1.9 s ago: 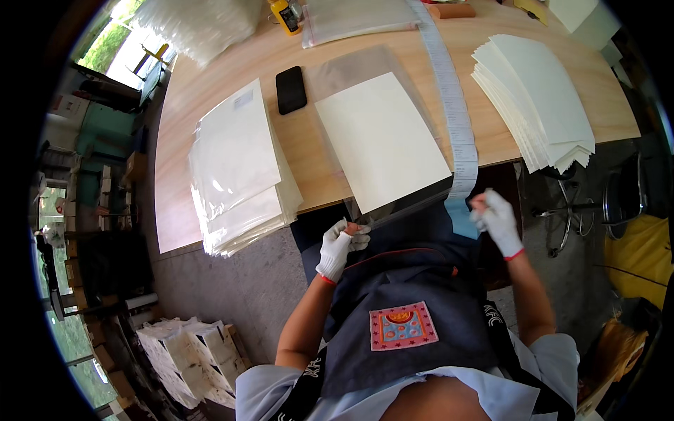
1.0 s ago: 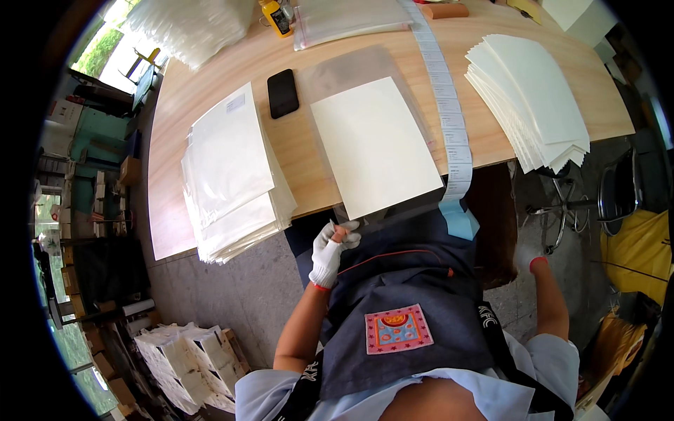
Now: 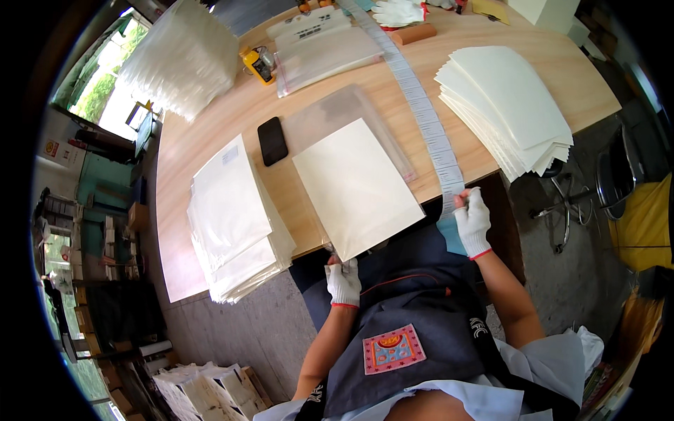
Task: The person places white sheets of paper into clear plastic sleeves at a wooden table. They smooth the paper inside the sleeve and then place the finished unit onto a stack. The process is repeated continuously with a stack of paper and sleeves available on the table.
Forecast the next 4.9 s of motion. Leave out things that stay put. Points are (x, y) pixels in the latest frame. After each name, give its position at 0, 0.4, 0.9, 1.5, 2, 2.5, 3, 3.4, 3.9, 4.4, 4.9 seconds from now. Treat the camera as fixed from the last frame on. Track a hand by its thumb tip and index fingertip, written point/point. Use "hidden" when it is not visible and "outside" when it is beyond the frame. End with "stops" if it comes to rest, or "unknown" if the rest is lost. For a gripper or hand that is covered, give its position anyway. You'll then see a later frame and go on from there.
white paper sheet in clear sleeve: (357, 187) (356, 188) (356, 188) (362, 215) (357, 213) (225, 217) (226, 228) stops
white paper sheet: (514, 95) (514, 95) (514, 95) (514, 95) (514, 95) (514, 95) (514, 95) (512, 93) (514, 79) (420, 231) (417, 192)
long blue strip of labels: (428, 124) (424, 124) (416, 97) (409, 100) stops
small printed sticker label: hidden hidden hidden (364, 168) (358, 165) (229, 162) (227, 182) stops
left hand: (337, 257)/(333, 256) (425, 239)/(425, 232) (430, 228)/(432, 229) (347, 281)/(351, 281) (340, 278)/(343, 266) (205, 284)/(199, 271) (218, 303)/(208, 298) (295, 289)/(288, 279) (351, 208)/(350, 188) (337, 193)/(340, 181) (327, 187)/(333, 177)
right hand: (457, 197)/(463, 196) (460, 232)/(462, 220) (452, 247)/(459, 239) (370, 164)/(370, 162) (413, 198)/(422, 191) (279, 226)/(293, 230) (423, 180)/(420, 179) (530, 145)/(524, 151) (549, 114)/(550, 114) (490, 229)/(470, 220) (467, 228)/(457, 221)

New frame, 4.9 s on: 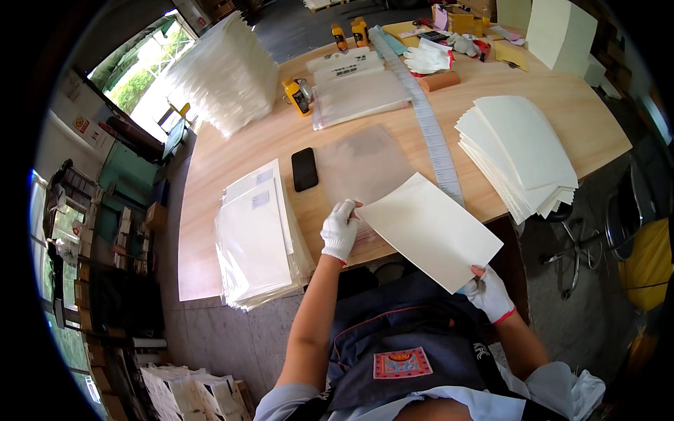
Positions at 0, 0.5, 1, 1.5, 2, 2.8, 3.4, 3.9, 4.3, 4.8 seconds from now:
white paper sheet: (432, 230) (420, 225) (379, 206) (379, 206) (378, 211) (375, 220) (375, 221) (375, 221) (375, 221) (379, 247)
clear plastic sleeve: (369, 184) (369, 186) (379, 210) (378, 210) (377, 216) (374, 222) (374, 223) (374, 223) (374, 223) (377, 248)
long blue strip of labels: (433, 137) (433, 137) (433, 137) (433, 137) (433, 137) (433, 137) (447, 171) (438, 171) (428, 167) (421, 139)
left hand: (351, 218)/(358, 209) (384, 225)/(387, 221) (390, 273)/(395, 272) (370, 279)/(377, 281) (362, 283)/(368, 287) (357, 280)/(350, 284) (396, 283)/(401, 277) (455, 262)/(456, 259) (440, 270)/(444, 269) (354, 305)/(355, 308)
right hand: (474, 266)/(466, 259) (461, 261)/(454, 261) (431, 258)/(417, 255) (382, 281)/(385, 278) (476, 242)/(474, 241) (429, 246)/(437, 244) (466, 259)/(473, 241) (472, 273)/(478, 260) (470, 265)/(474, 259) (398, 215)/(398, 217)

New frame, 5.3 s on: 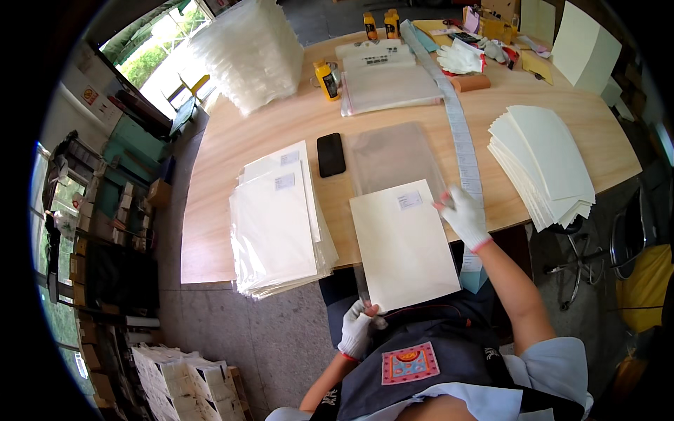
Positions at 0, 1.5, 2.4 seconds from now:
white paper sheet: (404, 245) (277, 221) (275, 218)
clear plastic sleeve: (402, 246) (277, 221) (274, 218)
white paper sheet: (550, 152) (553, 154) (477, 231)
small printed sticker label: (410, 200) (279, 173) (282, 174)
left hand: (374, 305)/(375, 303) (283, 263)/(267, 239) (394, 214)/(393, 207)
right hand: (436, 207)/(446, 205) (555, 198)/(547, 202) (544, 246)/(532, 234)

